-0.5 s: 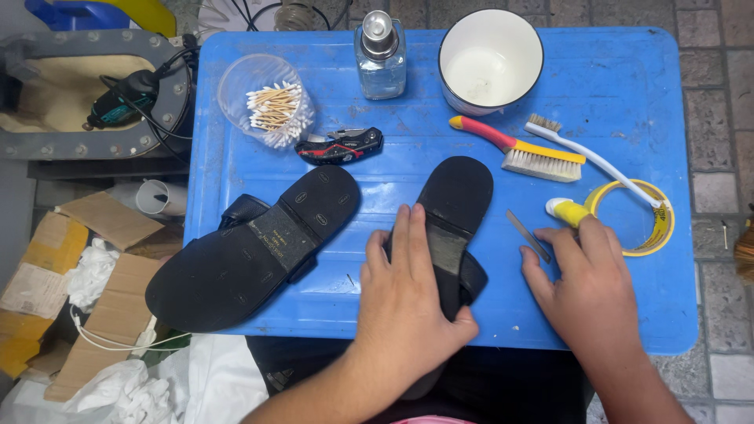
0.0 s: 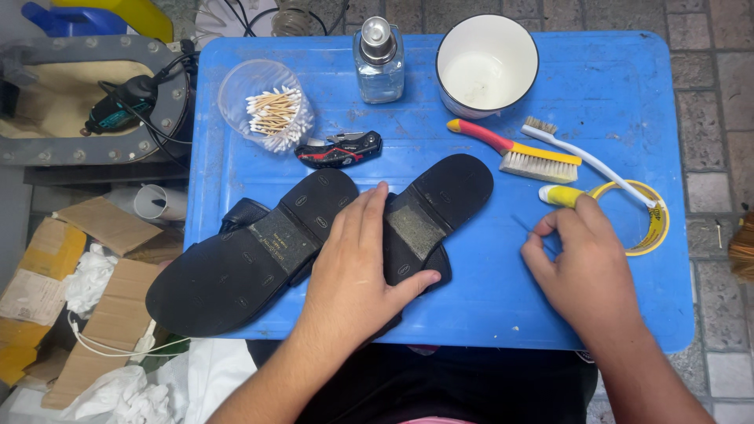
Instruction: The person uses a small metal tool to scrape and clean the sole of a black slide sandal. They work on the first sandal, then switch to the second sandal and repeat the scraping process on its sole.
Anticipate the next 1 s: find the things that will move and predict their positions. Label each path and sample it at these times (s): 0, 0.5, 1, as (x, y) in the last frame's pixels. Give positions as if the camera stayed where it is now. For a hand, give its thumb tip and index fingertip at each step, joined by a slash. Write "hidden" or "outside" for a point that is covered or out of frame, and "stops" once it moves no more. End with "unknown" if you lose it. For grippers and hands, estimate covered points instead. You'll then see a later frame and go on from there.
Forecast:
black slide sandal: (403, 251) (411, 252) (426, 271)
small thin metal blade: (527, 230) (523, 230) (487, 218)
left hand: (434, 280)/(378, 183) (434, 277)/(395, 189) (422, 281)/(424, 201)
right hand: (534, 239)/(548, 234) (529, 243)/(537, 233) (504, 231)/(501, 217)

